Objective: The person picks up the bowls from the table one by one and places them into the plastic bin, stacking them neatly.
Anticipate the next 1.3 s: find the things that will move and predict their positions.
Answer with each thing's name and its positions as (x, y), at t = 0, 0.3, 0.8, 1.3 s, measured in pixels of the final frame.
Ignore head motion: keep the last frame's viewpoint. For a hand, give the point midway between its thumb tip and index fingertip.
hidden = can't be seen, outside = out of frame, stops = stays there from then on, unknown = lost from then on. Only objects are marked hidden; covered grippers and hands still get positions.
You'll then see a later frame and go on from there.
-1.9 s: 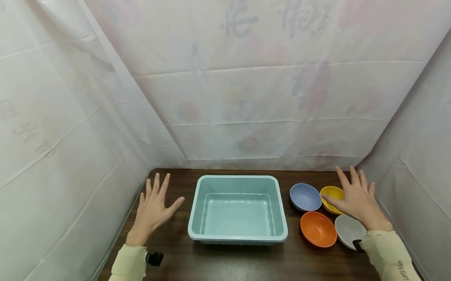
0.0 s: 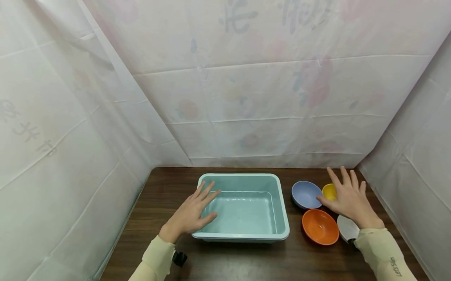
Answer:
right hand: (318, 182) (313, 183) (302, 185) (295, 188)

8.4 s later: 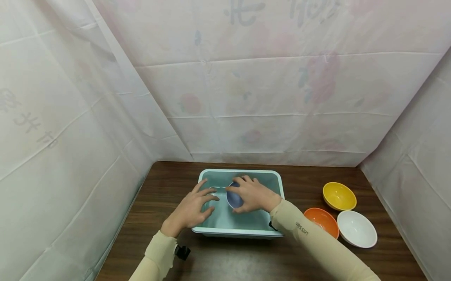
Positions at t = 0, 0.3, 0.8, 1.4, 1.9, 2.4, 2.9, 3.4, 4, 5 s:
blue bowl: (240, 194) (238, 197) (237, 200) stops

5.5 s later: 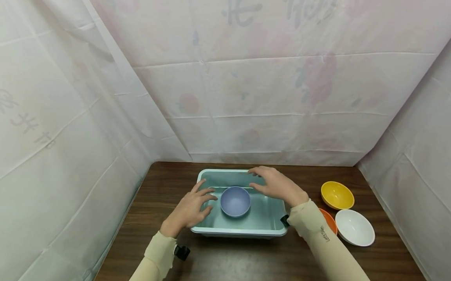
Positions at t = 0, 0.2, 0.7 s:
right hand: (243, 180) (254, 176) (284, 173)

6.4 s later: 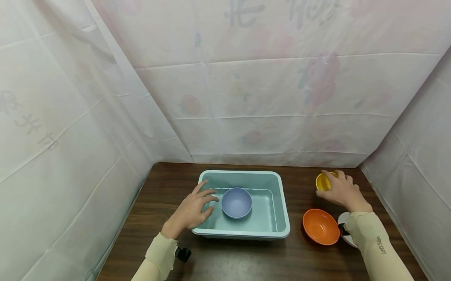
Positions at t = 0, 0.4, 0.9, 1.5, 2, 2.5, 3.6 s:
yellow bowl: (330, 184) (328, 181) (324, 180) (321, 176) (317, 173) (310, 174) (286, 172)
right hand: (315, 182) (312, 179) (308, 179) (304, 175) (301, 172) (294, 173) (270, 172)

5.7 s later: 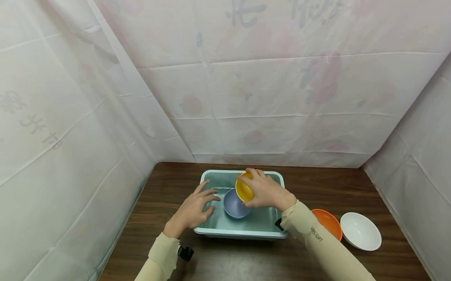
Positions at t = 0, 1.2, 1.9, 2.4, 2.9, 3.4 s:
yellow bowl: (249, 187) (242, 197) (240, 201) stops
right hand: (234, 191) (227, 201) (225, 206) stops

